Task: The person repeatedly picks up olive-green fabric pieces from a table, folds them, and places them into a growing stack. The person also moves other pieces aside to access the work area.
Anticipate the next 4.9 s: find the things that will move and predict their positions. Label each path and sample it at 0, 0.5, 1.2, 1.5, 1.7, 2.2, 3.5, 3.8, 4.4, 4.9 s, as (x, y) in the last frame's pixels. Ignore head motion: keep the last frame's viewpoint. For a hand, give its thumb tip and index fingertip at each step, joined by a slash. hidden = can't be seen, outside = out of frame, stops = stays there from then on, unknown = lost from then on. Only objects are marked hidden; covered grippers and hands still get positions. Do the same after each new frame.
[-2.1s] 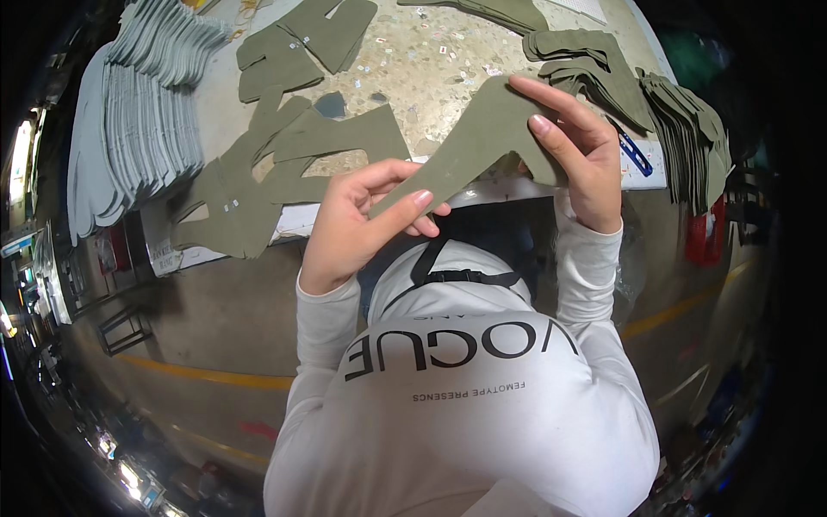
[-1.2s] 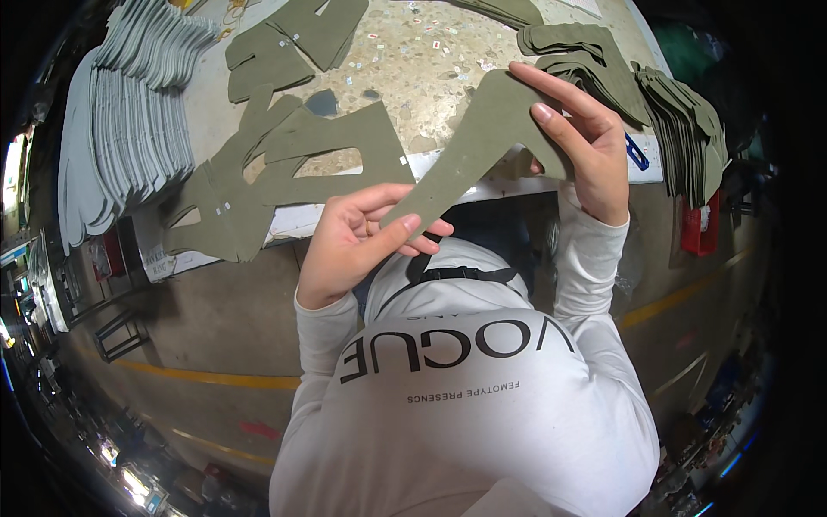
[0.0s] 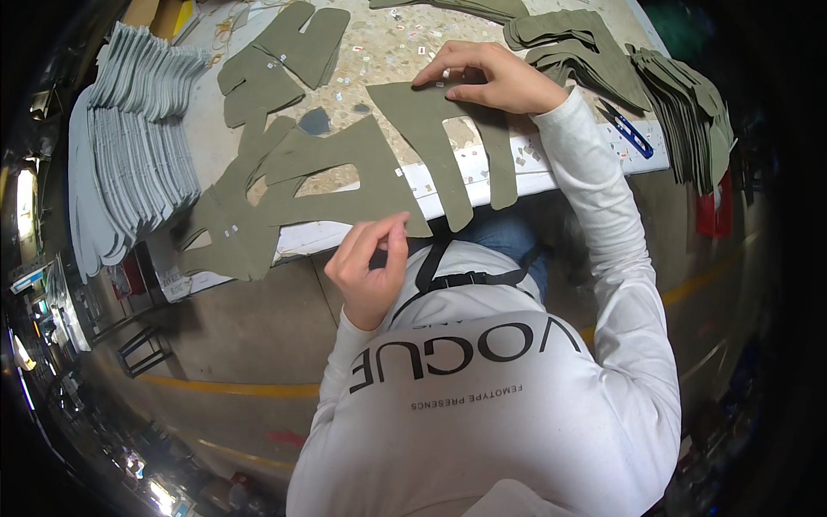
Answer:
olive long-pronged fabric piece: (433, 114) (429, 106) (427, 102) (424, 101) (421, 109) (435, 17) (437, 152) (450, 152) (441, 139) (433, 150)
left hand: (395, 223)/(399, 214) (399, 219)/(403, 205) (392, 216)/(397, 205) (394, 216)/(398, 203) (398, 225)/(403, 213) (465, 253)/(480, 251) (437, 192)/(409, 116) (439, 181)/(422, 125) (475, 200)/(469, 145) (408, 225)/(403, 180)
right hand: (455, 95)/(421, 82) (445, 83)/(417, 76) (459, 43)/(454, 36) (437, 79)/(430, 57) (419, 98)/(427, 77) outside (544, 80)/(460, 52) (566, 83)/(520, 50) (497, 173)/(503, 120) (462, 221)/(444, 181)

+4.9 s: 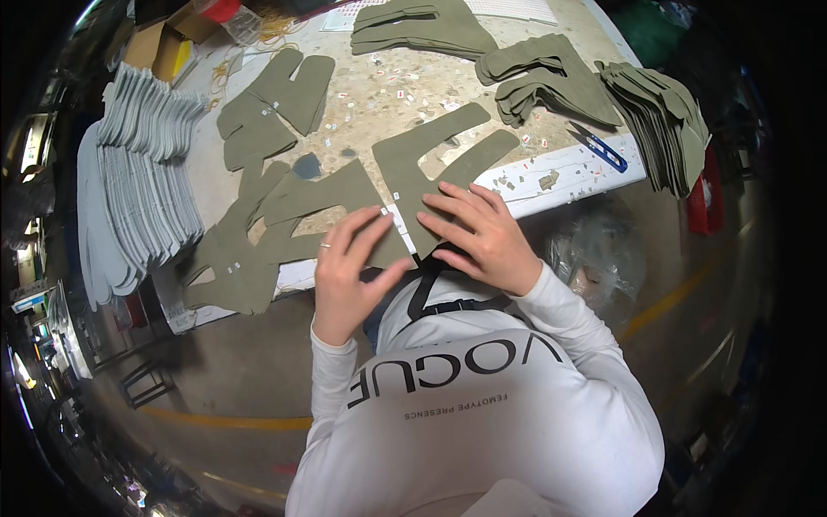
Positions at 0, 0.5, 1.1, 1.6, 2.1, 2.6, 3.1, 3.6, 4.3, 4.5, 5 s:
olive long-pronged fabric piece: (416, 187) (410, 201) (418, 198) (418, 198) (418, 198) (418, 198) (418, 198) (456, 184) (345, 260) (321, 263) (330, 259)
olive long-pronged fabric piece: (364, 209) (368, 216) (374, 209) (374, 209) (374, 209) (374, 209) (374, 209) (374, 209) (374, 209) (387, 236) (412, 211)
olive short-pronged fabric piece: (253, 124) (253, 124) (253, 124) (254, 128) (219, 182) (347, 206) (356, 213) (333, 220) (333, 220) (341, 208) (363, 188)
olive short-pronged fabric piece: (295, 93) (295, 93) (295, 93) (287, 91) (459, 98) (414, 175) (416, 189) (409, 181) (298, 217) (285, 232) (298, 220)
left hand: (396, 259)/(389, 218) (394, 268)/(401, 240) (245, 150)/(228, 151) (243, 145)/(233, 146) (202, 200)/(196, 178) (358, 247)/(340, 213) (375, 260)/(354, 225) (384, 252)/(381, 223) (315, 253)/(303, 207) (290, 269)/(276, 230) (300, 260)/(282, 220)
right hand: (446, 252)/(427, 216) (438, 261)/(419, 235) (327, 66)/(334, 50) (315, 75)/(300, 49) (458, 64)/(434, 47) (444, 212)/(434, 176) (449, 242)/(442, 208) (463, 237)/(436, 206) (444, 240)/(436, 221) (408, 237)/(405, 183) (433, 217)/(419, 152)

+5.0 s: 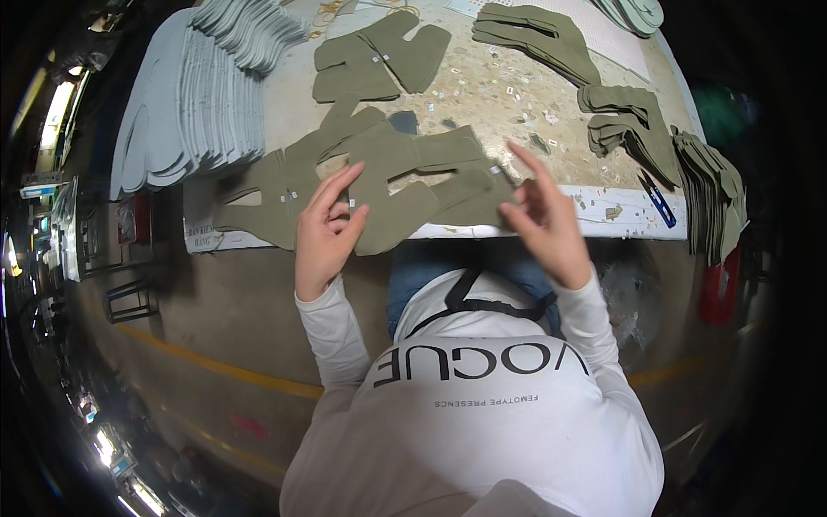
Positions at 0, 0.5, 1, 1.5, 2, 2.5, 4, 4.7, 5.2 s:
olive long-pronged fabric piece: (390, 220) (397, 222) (402, 224) (396, 234) (402, 228) (442, 190) hidden hidden hidden
olive long-pronged fabric piece: (481, 200) (536, 210) (565, 199) (507, 192) (593, 155) (406, 206) hidden hidden hidden
olive short-pronged fabric piece: (468, 158) (530, 163) (535, 133) (491, 150) (577, 112) (400, 169) hidden hidden hidden
olive short-pronged fabric piece: (376, 171) (384, 175) (386, 181) (385, 186) (387, 181) (423, 158) hidden hidden hidden
olive long-pronged fabric piece: (304, 174) (304, 174) (304, 174) (304, 174) (304, 174) (304, 174) (304, 174) (306, 190) (348, 202)
left hand: (364, 211)/(360, 165) (369, 217)/(366, 175) (372, 226)/(363, 196) (365, 217)/(357, 185) (371, 223)/(374, 193) (391, 214)/(378, 170) (309, 207)/(290, 199) (302, 195)/(290, 191) (346, 195)/(324, 155)
right hand: (506, 211)/(514, 147) (549, 189)/(536, 150) (574, 168)/(546, 100) (512, 175)/(496, 133) (603, 143)/(585, 93) (408, 216)/(398, 173) (555, 157)/(543, 134) (465, 219)/(447, 200) (420, 241)/(372, 226)

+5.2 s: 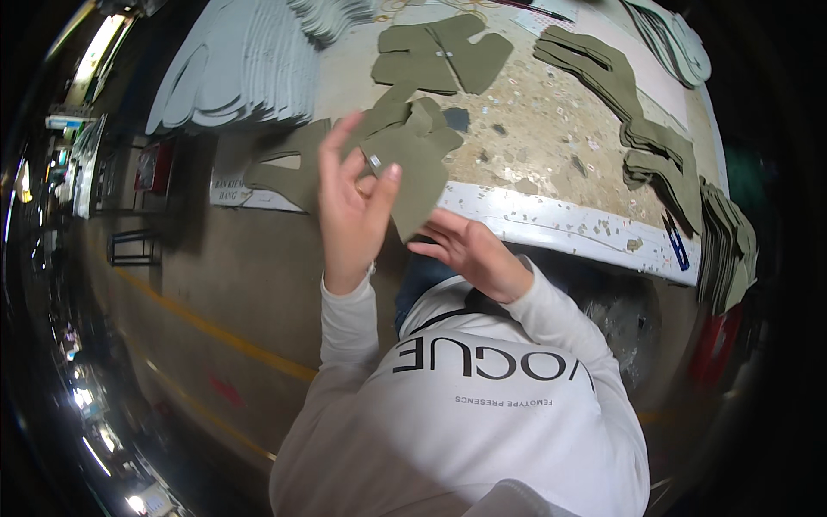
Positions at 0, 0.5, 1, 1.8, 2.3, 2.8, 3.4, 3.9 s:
olive long-pronged fabric piece: (407, 174) (438, 213) (447, 207) (497, 189) (482, 169) (492, 171) (498, 199) (501, 196)
blue thread snips: (676, 246) (676, 246) (676, 246) (676, 246) (667, 242) (668, 252) (540, 210) (540, 213)
left hand: (393, 173)/(380, 130) (426, 230)/(422, 157) (428, 227)/(426, 151) (460, 209)/(482, 171) (439, 182)/(449, 157) (509, 207)/(509, 187) (498, 186)/(505, 168) (499, 191)/(502, 177)
right hand: (459, 230)/(412, 209) (531, 174)/(481, 151) (528, 187)/(471, 170) (642, 200)/(634, 174) (661, 239)/(674, 224) (679, 241)/(675, 242) (528, 215)/(533, 183) (525, 215)/(533, 188)

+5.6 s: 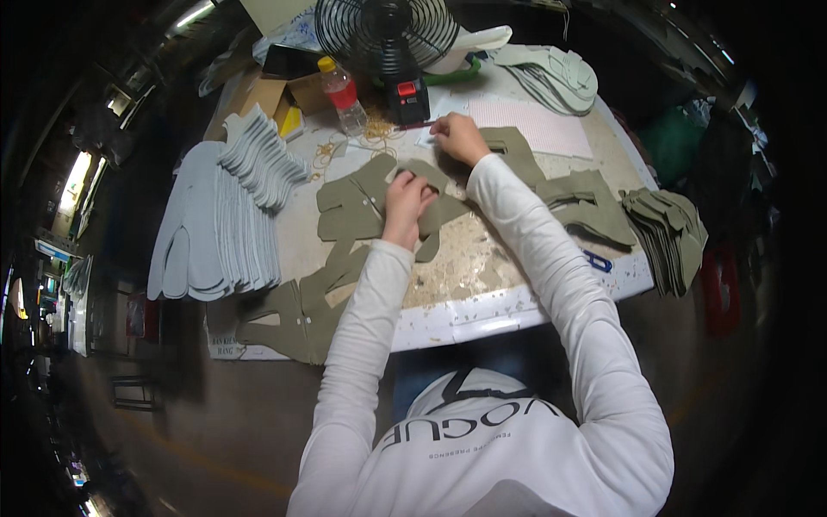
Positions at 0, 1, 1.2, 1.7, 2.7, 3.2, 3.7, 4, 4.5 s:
olive long-pronged fabric piece: (437, 200) (438, 197) (439, 197) (436, 197) (431, 198) (428, 197) (429, 198) (430, 197) (446, 175)
left hand: (424, 177)/(424, 171) (421, 177)/(419, 179) (420, 176)/(419, 177) (415, 173)/(417, 171) (408, 171)/(418, 170) (419, 174)/(418, 166) (419, 173)/(417, 167) (421, 174)/(416, 167) (440, 212)/(451, 242)
right hand: (435, 135)/(432, 130) (441, 147)/(421, 131) (440, 141)/(427, 125) (433, 140)/(437, 135) (442, 169)/(444, 162) (431, 168)/(430, 166) (430, 168)/(435, 162) (429, 170)/(432, 165) (461, 146)/(454, 146)

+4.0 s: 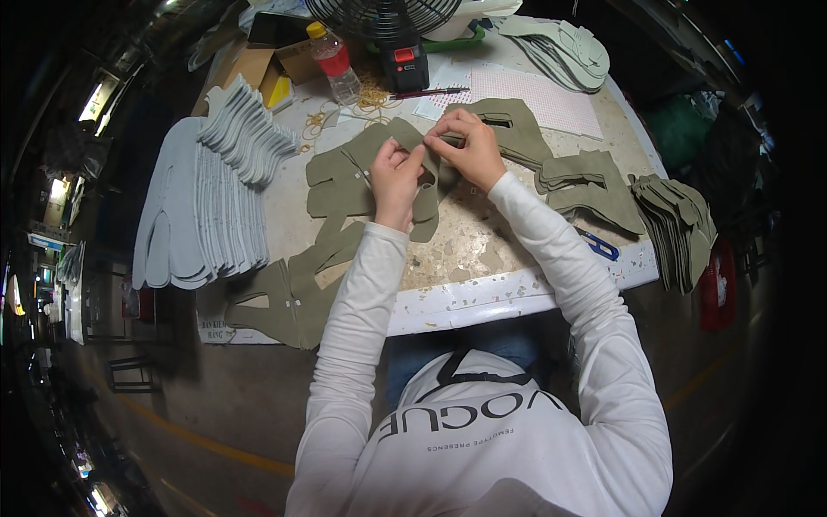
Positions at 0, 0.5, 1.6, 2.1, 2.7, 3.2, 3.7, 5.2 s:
olive long-pronged fabric piece: (428, 171) (446, 148) (438, 259) (397, 281) (398, 282) (463, 282) (460, 265) (461, 261)
olive long-pronged fabric piece: (278, 302) (278, 302) (278, 302) (278, 302) (278, 302) (278, 302) (278, 302) (401, 280)
left hand: (418, 146)/(413, 138) (439, 188)/(450, 220) (429, 287)/(423, 225) (378, 292)/(405, 256) (380, 287)/(404, 257) (452, 311)/(444, 241) (429, 300)/(421, 261) (437, 327)/(440, 319)
right hand: (427, 142)/(431, 136) (464, 118)/(455, 117) (539, 220)/(479, 208) (556, 278)/(548, 247) (519, 282)/(510, 271) (528, 273)/(440, 272) (561, 200)/(512, 189) (497, 296)/(475, 279)

